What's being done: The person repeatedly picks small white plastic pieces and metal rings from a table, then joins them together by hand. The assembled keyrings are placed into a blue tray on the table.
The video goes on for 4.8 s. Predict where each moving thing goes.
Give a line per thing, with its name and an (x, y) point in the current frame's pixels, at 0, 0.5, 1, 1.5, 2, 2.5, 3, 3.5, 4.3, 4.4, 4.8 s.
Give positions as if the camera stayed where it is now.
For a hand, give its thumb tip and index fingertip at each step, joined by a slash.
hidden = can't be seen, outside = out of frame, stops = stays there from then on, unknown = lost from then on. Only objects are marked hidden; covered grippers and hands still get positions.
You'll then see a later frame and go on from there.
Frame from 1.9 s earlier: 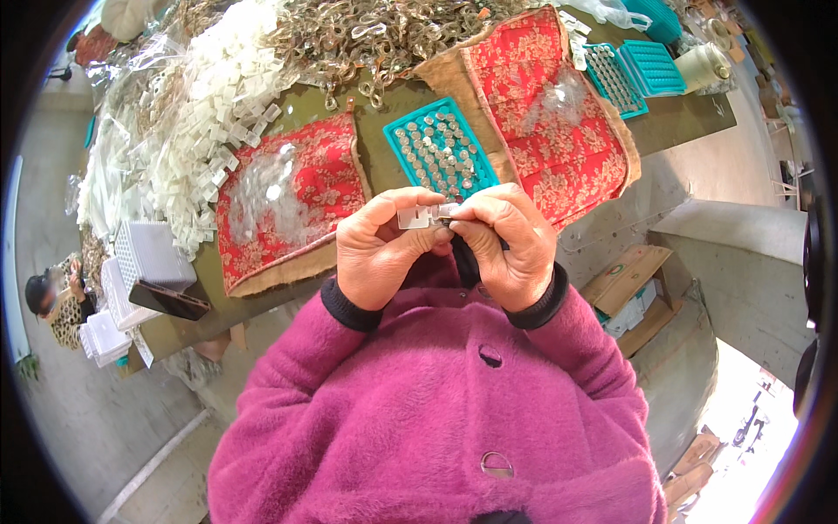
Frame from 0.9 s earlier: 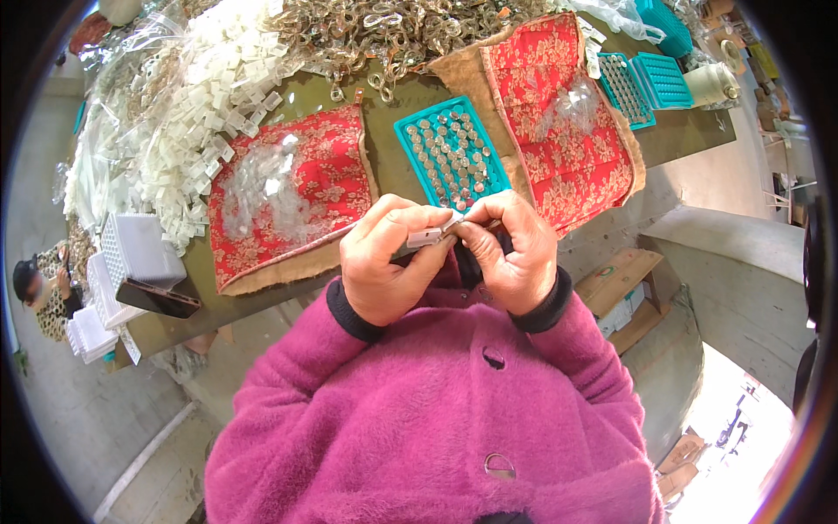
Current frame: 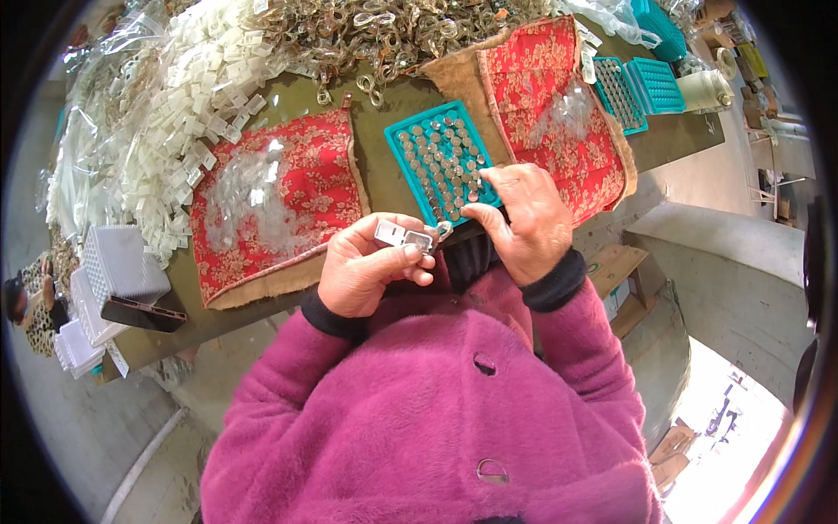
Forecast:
white plastic battery case: (402, 237) (410, 229) (406, 230) (420, 216) (428, 220) (426, 220) (441, 230) (435, 239) (469, 252) (477, 246) (508, 256)
translucent chain link piece with wires: (440, 231) (450, 231) (444, 243) (447, 236) (450, 228) (446, 249) (450, 272) (455, 296) (504, 284) (506, 281) (530, 295)
left hand: (411, 247)/(416, 225) (421, 237)/(428, 222) (414, 243)/(423, 228) (435, 246)/(431, 212) (438, 255)/(438, 221) (421, 243)/(436, 224) (436, 264)/(449, 235) (439, 270)/(440, 231) (467, 262)/(477, 237) (467, 252)/(483, 230) (508, 270)/(516, 242)
right hand: (478, 205)/(489, 176) (473, 196)/(475, 172) (472, 189)/(475, 176) (457, 224)/(459, 225) (464, 227)/(461, 225) (465, 242)/(465, 226) (459, 263)/(458, 237) (449, 258)/(432, 263) (486, 245)/(469, 266) (495, 241)/(474, 258) (514, 259)/(510, 272)

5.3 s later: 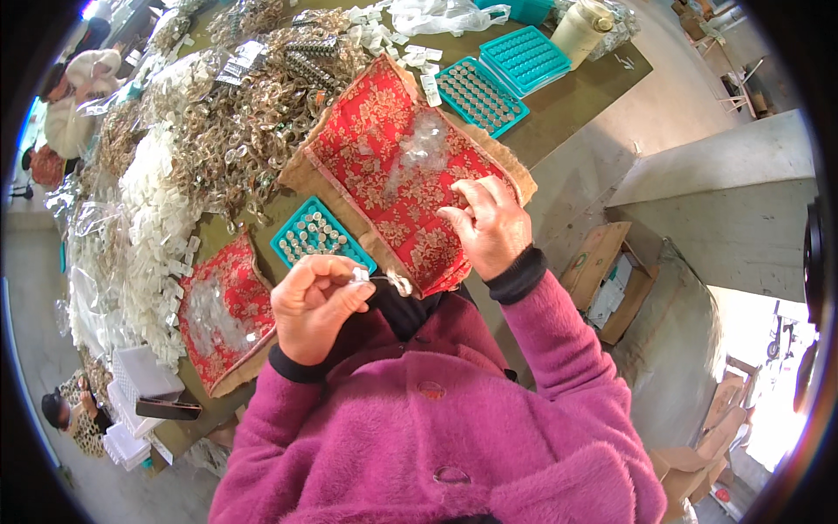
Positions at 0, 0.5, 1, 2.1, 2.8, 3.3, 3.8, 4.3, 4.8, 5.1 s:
white plastic battery case: (359, 276) (371, 271) (367, 282) (358, 293) (274, 288) (211, 210) stops
translucent chain link piece with wires: (398, 282) (392, 293) (365, 327) (305, 344) (255, 333) hidden hidden hidden hidden hidden
translucent chain link piece with wires: hidden hidden hidden hidden hidden (252, 212) (251, 260) (288, 311) (308, 314) (326, 310)
left hand: (367, 290)/(355, 272) (358, 290)/(350, 263) (333, 301)/(336, 275) (316, 308)/(323, 293) (226, 307)/(228, 278) (160, 266)/(151, 257) (264, 282)/(259, 269) (297, 319)/(275, 301) (313, 328)/(293, 321) (328, 335)/(315, 324)
right hand: (449, 210)/(456, 198) (422, 235)/(419, 229) (367, 291)/(365, 280) (330, 302)/(324, 299) (276, 260)/(269, 247) (259, 214)/(256, 208) (268, 254)/(271, 219) (297, 317)/(271, 287) (324, 315)/(320, 306) (341, 313)/(337, 307)

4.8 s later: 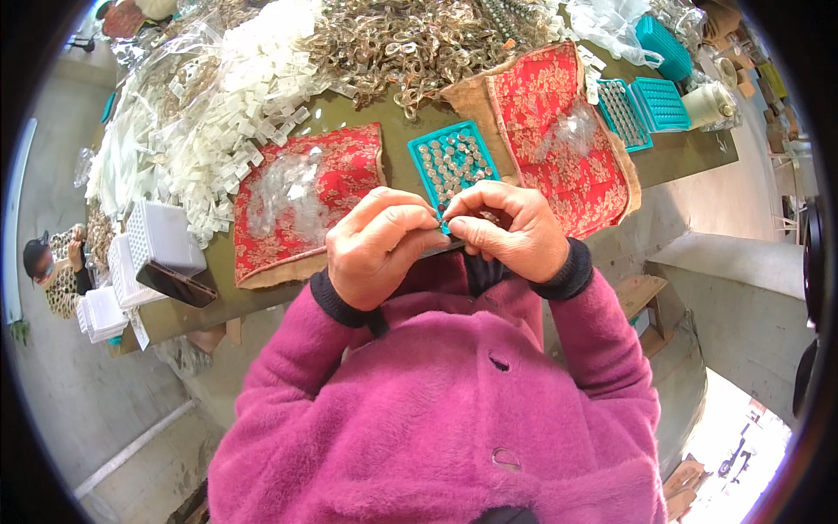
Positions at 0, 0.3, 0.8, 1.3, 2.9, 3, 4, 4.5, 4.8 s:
white plastic battery case: hidden hidden hidden hidden (466, 249) (466, 249) (464, 245) (446, 234) (408, 241)
translucent chain link piece with wires: (441, 223) (462, 226) (492, 230) (440, 214) (484, 255) (484, 255) hidden (506, 246) (438, 248)
left hand: (441, 239)/(431, 221) (453, 251)/(458, 232) (445, 250)/(449, 239) (386, 208)/(388, 186) (478, 264)/(480, 229) (478, 265)/(479, 230) (469, 252)/(473, 219) (444, 243)/(462, 227) (414, 247)/(425, 233)
right hand: (457, 230)/(452, 221) (470, 236)/(466, 229) (478, 237)/(474, 230) (446, 218)/(442, 209) (497, 255)/(497, 243) (496, 255)/(497, 243) (486, 244)/(494, 235) (482, 238)/(482, 243) (479, 226)/(486, 207)

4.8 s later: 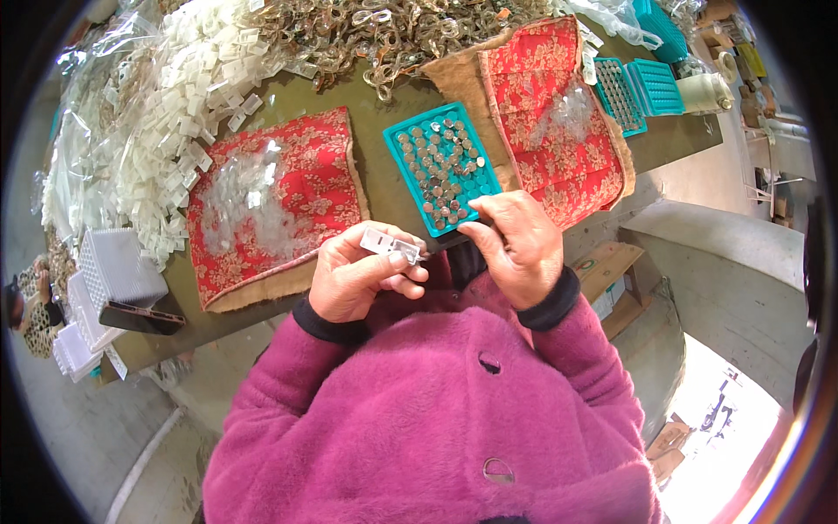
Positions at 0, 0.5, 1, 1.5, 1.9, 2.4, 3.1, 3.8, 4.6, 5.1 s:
white plastic battery case: (390, 246) (407, 231) (415, 215) (434, 233) (436, 243) (407, 225) (435, 252) (459, 261) (498, 263) (499, 267)
translucent chain link piece with wires: (426, 253) (444, 243) (444, 244) (440, 249) (436, 253) (432, 258) hidden hidden hidden hidden
left hand: (398, 254)/(408, 236) (417, 243)/(423, 229) (425, 239)/(429, 209) (437, 261)/(445, 229) (432, 271)/(442, 248) (404, 249)/(418, 224) (427, 273)/(440, 251) (454, 276)/(454, 240) (485, 275)/(490, 247) (496, 285)/(503, 257)
right hand: (470, 224)/(478, 204) (459, 208)/(461, 198) (462, 214)/(464, 207) (461, 254)/(454, 234) (453, 279)/(445, 255) (446, 221)/(448, 213) (444, 265)/(441, 231) (479, 267)/(469, 275) (523, 253)/(501, 274) (501, 274)/(500, 283)

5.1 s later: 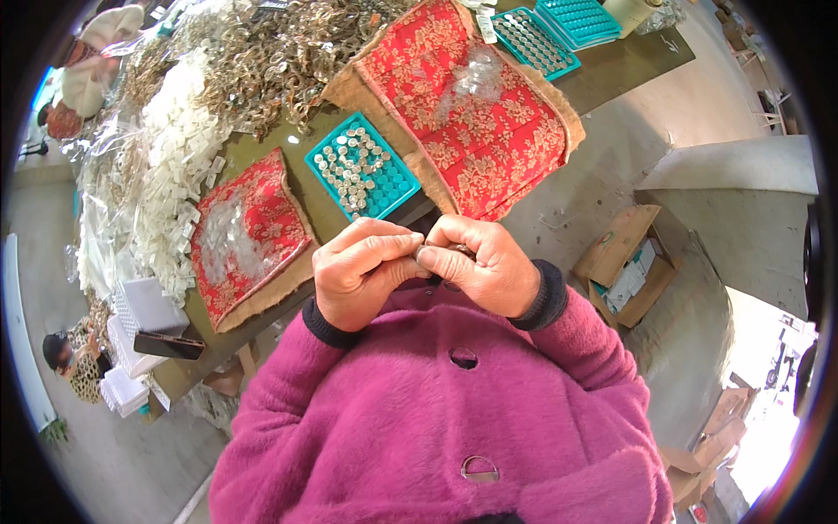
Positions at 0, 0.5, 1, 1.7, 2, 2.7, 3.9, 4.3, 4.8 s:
white plastic battery case: (420, 248) (391, 228) (373, 221) (351, 226) (349, 231) (341, 254) (241, 136) stops
translucent chain link piece with wires: hidden (426, 235) (409, 248) (345, 266) (344, 268) (333, 297) (255, 150) (246, 150) (246, 150)
translucent chain link piece with wires: hidden hidden hidden hidden hidden hidden hidden (277, 230) (335, 233)
left hand: (424, 266)/(417, 237) (392, 246)/(387, 215) (364, 231)/(360, 209) (332, 226)/(349, 203) (334, 226)/(355, 208) (335, 258)/(350, 236) (240, 156)/(247, 154) (252, 223)/(265, 218) (301, 242)/(300, 227)
right hand: (423, 254)/(429, 264) (479, 169)/(475, 154) (421, 202)/(421, 192) (375, 224)/(379, 216) (369, 226)/(369, 216) (360, 251)/(368, 248) (347, 260)/(351, 258) (294, 246)/(269, 186) (331, 248)/(329, 231)

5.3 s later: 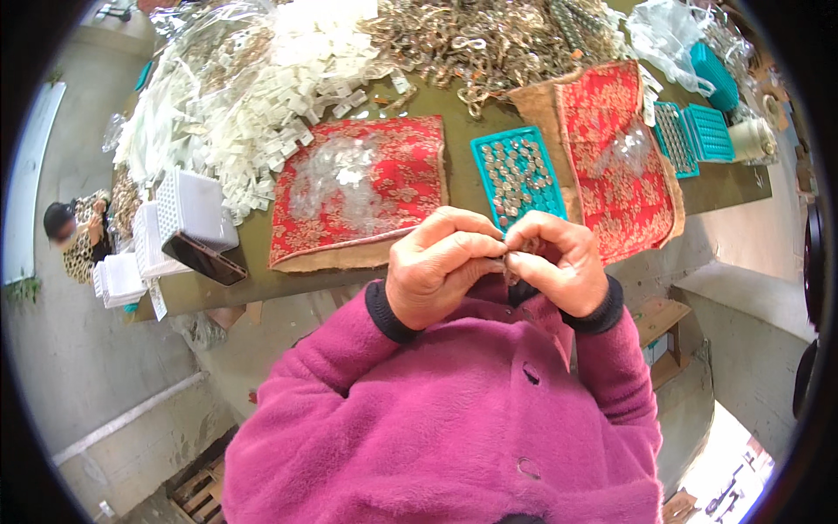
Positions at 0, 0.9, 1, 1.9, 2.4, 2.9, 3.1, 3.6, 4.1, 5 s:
white plastic battery case: hidden hidden hidden (497, 251) (502, 253) (504, 261) (502, 262) (496, 246) (468, 232) (479, 225)
translucent chain link piece with wires: (512, 262) (499, 231) (495, 236) (515, 256) (528, 280) (551, 273) (547, 266) (535, 276) (491, 244) (492, 251)
left hand: (497, 265)/(498, 246) (417, 166)/(423, 149) (371, 108)/(373, 95) (507, 265)/(509, 238) (509, 271)/(511, 237) (512, 268)/(514, 243) (511, 269)/(515, 244) (492, 253)/(505, 239) (476, 247)/(483, 231) (481, 248)/(489, 223)
right hand: (511, 260)/(506, 248) (501, 243)/(496, 222) (500, 245)/(495, 229) (528, 259)/(534, 247) (530, 273)/(530, 262) (529, 264)/(538, 255) (525, 265)/(534, 258) (526, 254)/(528, 251) (512, 223)/(515, 208) (520, 243)/(514, 220)

